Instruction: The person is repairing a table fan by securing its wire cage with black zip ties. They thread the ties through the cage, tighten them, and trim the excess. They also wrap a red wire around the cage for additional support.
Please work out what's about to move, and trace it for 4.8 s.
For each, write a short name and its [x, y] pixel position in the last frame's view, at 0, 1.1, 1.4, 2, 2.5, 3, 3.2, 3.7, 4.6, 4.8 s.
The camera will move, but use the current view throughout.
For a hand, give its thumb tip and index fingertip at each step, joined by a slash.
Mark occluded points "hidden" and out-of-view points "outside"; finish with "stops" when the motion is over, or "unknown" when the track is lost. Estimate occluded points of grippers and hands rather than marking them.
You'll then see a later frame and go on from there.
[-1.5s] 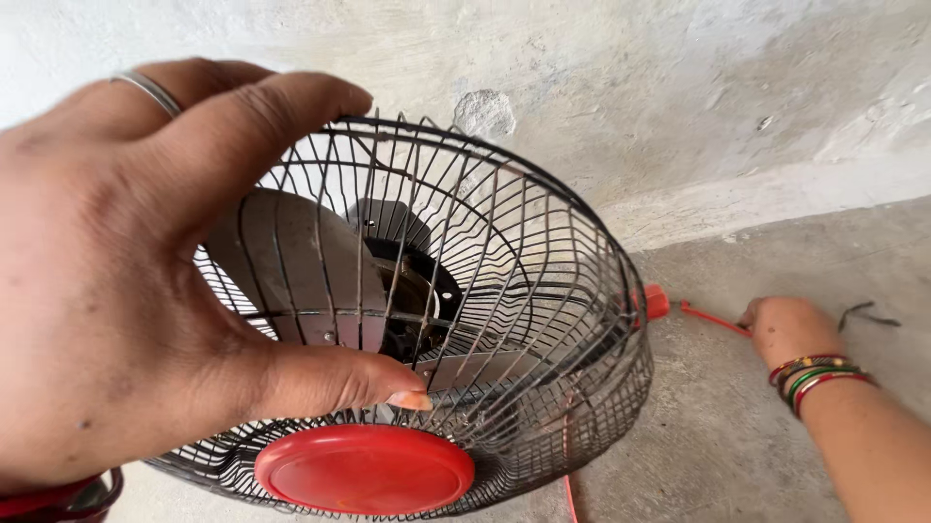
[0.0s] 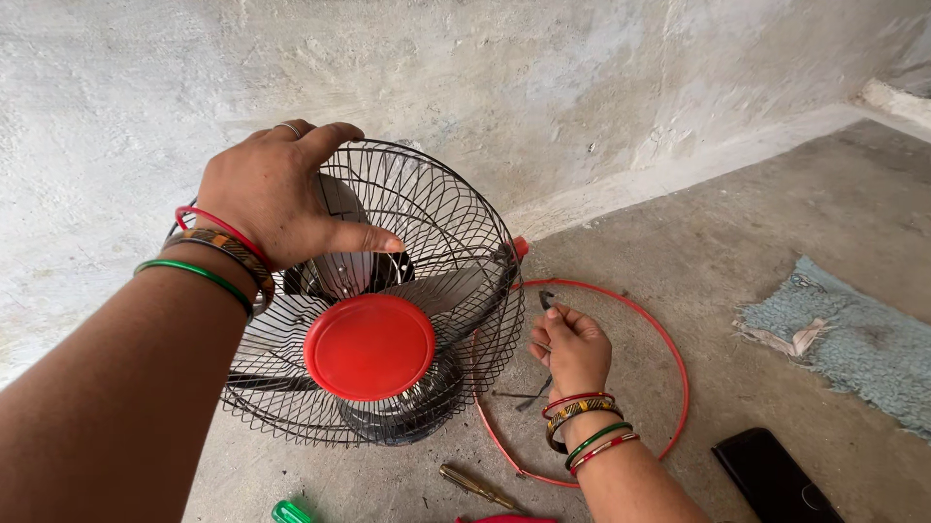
table fan with black wire cage and red cap: [371, 298] [339, 332] [339, 332] [345, 324] [340, 322] [338, 316] [336, 313] [331, 320] stops
black tie strip: [541, 363] [527, 374] [538, 371] [540, 355] [538, 358] [417, 426] [394, 427] [402, 458] [402, 433] [407, 436]
left hand: [393, 257]/[348, 135] [435, 474]/[409, 510] [410, 454]/[432, 460] [363, 443]/[391, 432] [367, 442]/[388, 437] [366, 434]/[390, 430] [369, 435]/[390, 432] [392, 433]/[383, 438] [404, 462]/[386, 447] [409, 447]/[395, 435]
right hand: [548, 315]/[546, 313] [528, 320]/[522, 326] [534, 313]/[531, 321] [525, 311]/[526, 306] [517, 322]/[517, 318] [422, 427]/[408, 407] [405, 443]/[383, 434] [410, 448]/[391, 428] [416, 443]/[406, 420] [413, 442]/[405, 424]

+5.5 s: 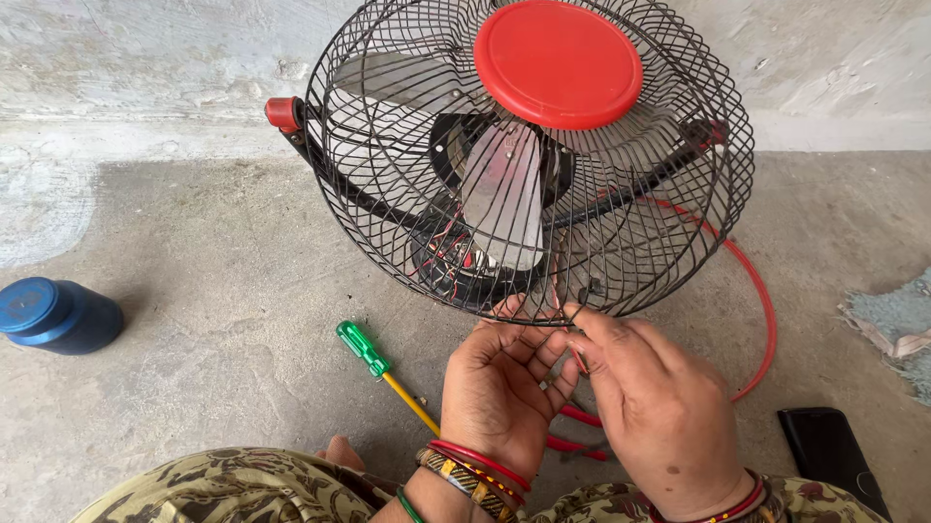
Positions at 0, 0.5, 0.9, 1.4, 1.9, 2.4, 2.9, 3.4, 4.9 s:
black tie strip: [572, 323] [565, 310] [556, 307] [565, 320] [550, 317] [558, 318] [558, 322] [563, 329] [571, 344]
left hand: [514, 327]/[517, 307] [528, 342]/[533, 315] [537, 341]/[533, 313] [540, 336]/[519, 301] [536, 339]/[532, 293] [548, 314]/[537, 284] [546, 331]/[543, 303] [551, 339]/[542, 317] [552, 355]/[565, 345]
right hand: [583, 346]/[582, 304] [589, 323]/[593, 303] [579, 347]/[571, 310] [584, 345]/[592, 321] [575, 352]/[568, 321] [569, 350]/[572, 316] [571, 352]/[575, 325] [573, 350]/[583, 326] [603, 363]/[610, 336]

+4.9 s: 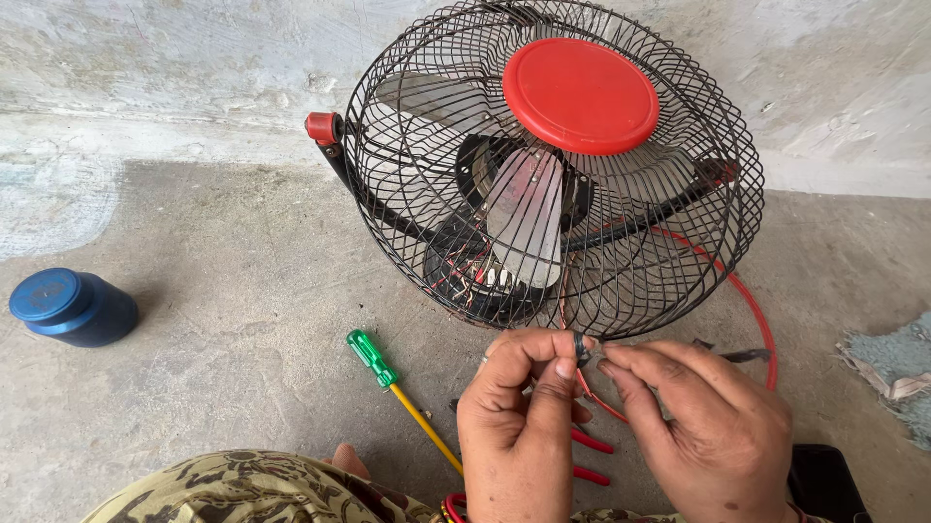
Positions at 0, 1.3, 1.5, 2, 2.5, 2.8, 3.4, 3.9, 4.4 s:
left hand: [568, 359]/[581, 351] [511, 354]/[511, 346] [528, 347]/[522, 330] [540, 354]/[538, 344] [551, 353]/[548, 340] [553, 346]/[511, 332] [539, 352]/[522, 347] [529, 345]/[529, 345] [545, 356]/[528, 338]
right hand: [615, 369]/[623, 345] [608, 344]/[616, 327] [608, 339]/[620, 326] [597, 360]/[599, 341] [589, 371]/[593, 345] [585, 365]/[594, 352] [587, 365]/[595, 347] [596, 360]/[612, 345] [597, 370]/[599, 338]

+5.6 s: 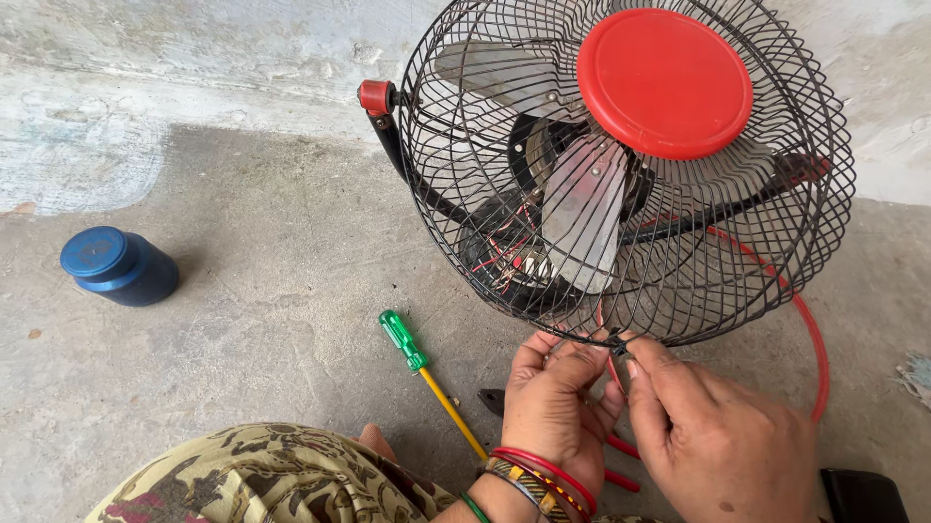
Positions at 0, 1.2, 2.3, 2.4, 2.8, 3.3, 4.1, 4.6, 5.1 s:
table fan with black wire cage and red cap: [626, 160] [631, 161] [635, 160] [635, 160] [635, 160] [636, 163] [644, 163] stops
black tie strip: [618, 346] [609, 337] [658, 361] [657, 360] [635, 347] [625, 346] [642, 363] stops
left hand: [595, 346]/[569, 327] [601, 344]/[563, 312] [608, 338]/[565, 316] [607, 337]/[564, 317] [609, 340]/[565, 318] [611, 358]/[555, 317] [610, 384]/[552, 335] [616, 362]/[590, 334] [623, 375]/[618, 352]
right hand: [637, 372]/[637, 339] [635, 406]/[634, 341] [653, 372]/[677, 342] [648, 378]/[677, 346] [657, 365]/[662, 336] [651, 379]/[646, 340] [677, 403]/[661, 349] [685, 386]/[668, 348] [661, 383]/[650, 341]

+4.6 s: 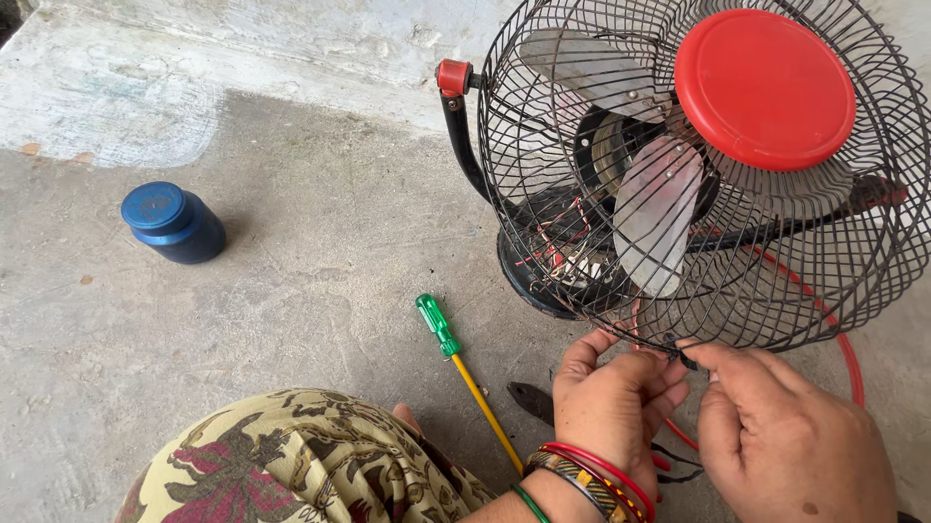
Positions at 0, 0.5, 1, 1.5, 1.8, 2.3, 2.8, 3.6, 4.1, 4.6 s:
table fan with black wire cage and red cap: [706, 164] [703, 161] [717, 158] [758, 138] [756, 127] [743, 138] [781, 118] [803, 113] [784, 113] [795, 113]
black tie strip: [687, 363] [683, 361] [745, 350] [848, 322] [876, 329] outside outside [880, 328] [928, 317] [908, 328]
left hand: [652, 360]/[623, 332] [658, 374]/[653, 351] [688, 369]/[703, 351] [724, 385]/[800, 365] [766, 376]/[815, 352] [793, 295]/[828, 305] [820, 317]/[864, 326] [782, 314]/[851, 305] [784, 323]/[796, 312] [765, 299]/[851, 288]
right hand: [722, 389]/[706, 350] [698, 384]/[689, 342] [738, 367]/[751, 335] [794, 326]/[810, 295] [836, 334]/[835, 302] [875, 309]/[881, 288] [916, 272]/[927, 253] [838, 303]/[834, 285] [880, 260]/[900, 241] [801, 307]/[826, 277]

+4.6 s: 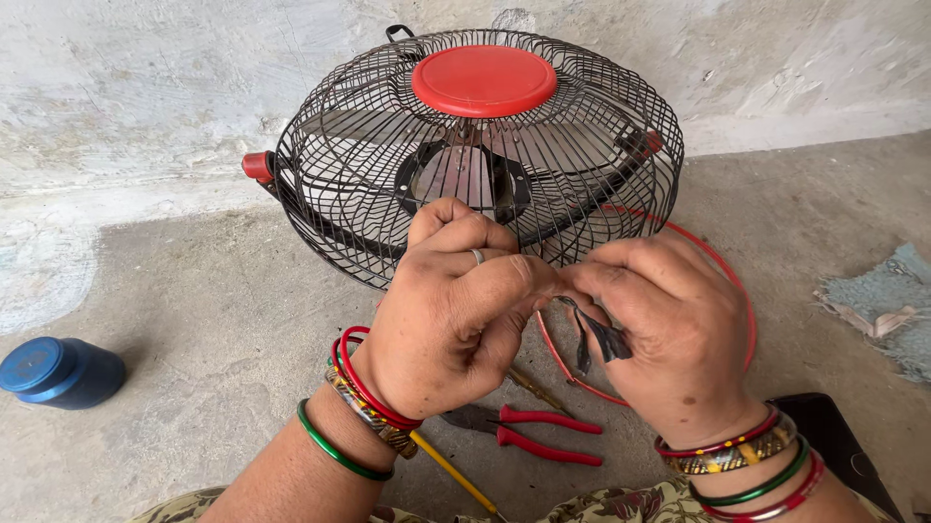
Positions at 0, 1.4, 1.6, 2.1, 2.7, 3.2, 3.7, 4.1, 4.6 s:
black tie strip: [582, 320] [547, 309] [545, 319] [534, 293] [475, 326] stops
left hand: [517, 310]/[554, 292] [526, 301]/[554, 285] [520, 307]/[568, 296] [477, 330]/[533, 291] [413, 172]/[245, 113] [409, 182]/[239, 139] [413, 220]/[251, 138] [387, 157]/[246, 123] [459, 227]/[290, 72]
right hand: [577, 299]/[576, 273] [575, 292]/[575, 276] [579, 293]/[571, 277] [614, 282]/[618, 271] [629, 200]/[634, 157] [602, 274]/[653, 191] [598, 248]/[618, 218] [594, 254]/[646, 193] [592, 260]/[635, 200]

